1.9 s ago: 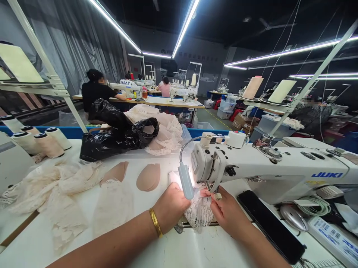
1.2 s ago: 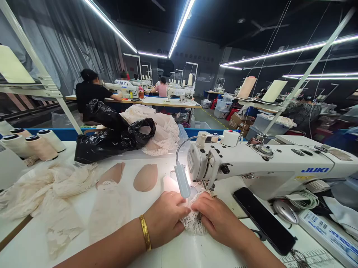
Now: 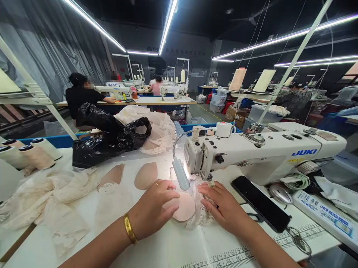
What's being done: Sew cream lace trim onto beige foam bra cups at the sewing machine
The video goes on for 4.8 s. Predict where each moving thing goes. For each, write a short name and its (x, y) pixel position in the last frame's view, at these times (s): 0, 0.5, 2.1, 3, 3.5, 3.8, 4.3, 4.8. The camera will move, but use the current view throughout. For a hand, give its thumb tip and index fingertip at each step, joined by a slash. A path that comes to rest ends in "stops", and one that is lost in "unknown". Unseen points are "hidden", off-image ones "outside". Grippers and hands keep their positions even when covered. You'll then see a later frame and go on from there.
beige foam bra cup with lace attached: (185, 207) (182, 208) (185, 208) (190, 205) (185, 197) (188, 198) (188, 199) (189, 195)
left hand: (175, 207)/(180, 203) (180, 196)/(177, 201) (182, 195)/(176, 202) (178, 216)/(196, 216) (162, 205)/(170, 210) (178, 203)/(181, 210) (181, 201)/(191, 209) (175, 203)/(187, 200)
right hand: (204, 200)/(198, 193) (196, 210)/(190, 203) (198, 197)/(193, 197) (199, 185)/(192, 185) (202, 189)/(197, 189) (200, 195)/(196, 197) (199, 197)/(190, 197) (203, 191)/(192, 191)

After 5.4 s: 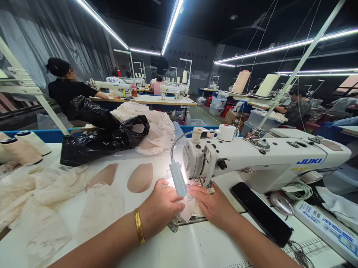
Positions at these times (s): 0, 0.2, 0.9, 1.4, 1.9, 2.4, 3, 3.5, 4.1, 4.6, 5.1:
beige foam bra cup with lace attached: (185, 201) (186, 200) (184, 199) (186, 199) (180, 194) (174, 182) (169, 175) stops
sheer cream lace piece: (102, 209) (102, 209) (102, 209) (102, 209) (102, 209) (102, 209) (86, 232) (130, 256) (146, 255) (132, 266) (141, 245)
left hand: (174, 202)/(177, 211) (173, 201)/(177, 210) (174, 203)/(177, 210) (175, 203)/(178, 211) (179, 213)/(184, 217) (176, 198)/(179, 205) (139, 258)/(145, 231) (114, 264)/(119, 250) (130, 228)/(133, 235) (131, 216)/(125, 234) (134, 179)/(139, 178)
right hand: (203, 198)/(188, 194) (204, 197)/(188, 189) (207, 192)/(198, 190) (207, 193)/(198, 190) (203, 207)/(193, 213) (200, 203)/(190, 205) (197, 207)/(189, 203) (169, 249)/(154, 245) (158, 224)/(160, 222) (169, 233)/(164, 243) (162, 209)/(166, 222)

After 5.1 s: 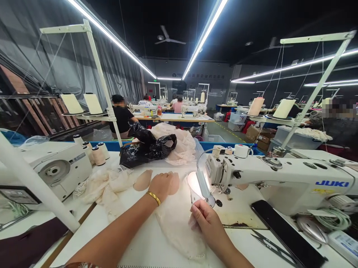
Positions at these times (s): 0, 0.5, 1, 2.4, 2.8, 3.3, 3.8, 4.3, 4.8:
sheer cream lace piece: (179, 223) (194, 242) (195, 250) (181, 199) (180, 200) (199, 211) (199, 211) (177, 213) (174, 217)
beige foam bra cup: (172, 183) (180, 228) (190, 232) (204, 211) (205, 210) (201, 201) (198, 198) (189, 210) (185, 214)
left hand: (168, 181)/(171, 181) (173, 221)/(170, 223) (181, 231)/(182, 231) (200, 208)/(202, 213) (203, 204)/(202, 212) (202, 201)/(203, 204) (199, 196)/(199, 199) (215, 262)/(215, 264) (192, 223)/(191, 224)
right hand: (192, 204)/(194, 216) (195, 210)/(193, 219) (209, 218)/(205, 221) (220, 214)/(214, 220) (218, 212)/(210, 210) (217, 209)/(209, 208) (217, 208)/(210, 207) (200, 210)/(202, 209) (197, 223)/(204, 230)

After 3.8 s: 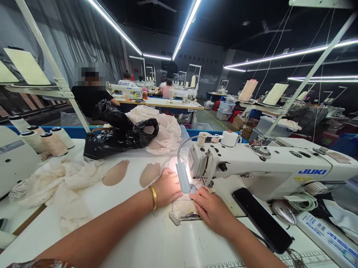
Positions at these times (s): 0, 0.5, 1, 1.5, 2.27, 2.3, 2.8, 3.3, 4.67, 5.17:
sheer cream lace piece: (178, 206) (149, 214) (146, 220) (162, 249) (171, 230) (171, 230) (187, 251) (194, 237) (190, 227) (189, 219)
beige foam bra cup: (179, 190) (165, 208) (158, 215) (168, 253) (175, 233) (175, 232) (187, 231) (190, 212) (188, 202) (187, 199)
left hand: (179, 189)/(179, 192) outside (164, 230)/(165, 227) (163, 261)/(176, 229) (166, 207)/(174, 206) (168, 208)/(176, 206) (178, 261)/(178, 262) (180, 233)/(187, 233) (178, 213)/(180, 213) unknown
right hand: (198, 201)/(190, 201) (177, 207)/(181, 205) (173, 221)/(181, 230) (194, 212)/(184, 200) (186, 230)/(196, 200) (186, 230)/(196, 200) (194, 215)/(186, 217) (199, 201)/(191, 208) unknown

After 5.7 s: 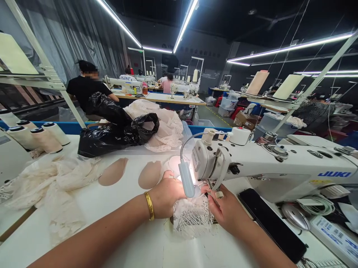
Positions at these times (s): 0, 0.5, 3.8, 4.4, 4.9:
sheer cream lace piece: (192, 214) (188, 206) (190, 195) (190, 204) (189, 199)
right hand: (212, 195)/(203, 193) (200, 213)/(194, 204) (207, 194)/(205, 198) (201, 212)/(197, 218) (201, 205)/(194, 208)

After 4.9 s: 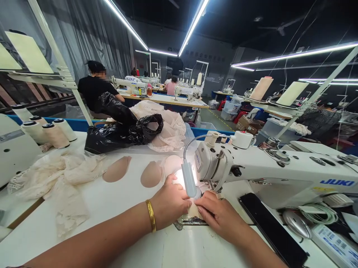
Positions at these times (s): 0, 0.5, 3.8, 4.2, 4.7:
sheer cream lace piece: (190, 199) (182, 182) hidden hidden hidden
beige foam bra cup: (187, 194) (182, 179) hidden hidden hidden
black thread snips: hidden hidden (247, 242) (206, 265) (214, 240)
sheer cream lace piece: hidden hidden (71, 198) (165, 245) (156, 240)
left hand: (185, 204)/(181, 209) (167, 169)/(173, 172) (130, 204)/(139, 182) outside/(182, 218) (142, 223)/(153, 196)
right hand: (202, 206)/(195, 209) (202, 201)/(196, 198) (248, 243)/(243, 230) (201, 267)/(203, 260) (216, 246)/(214, 247)

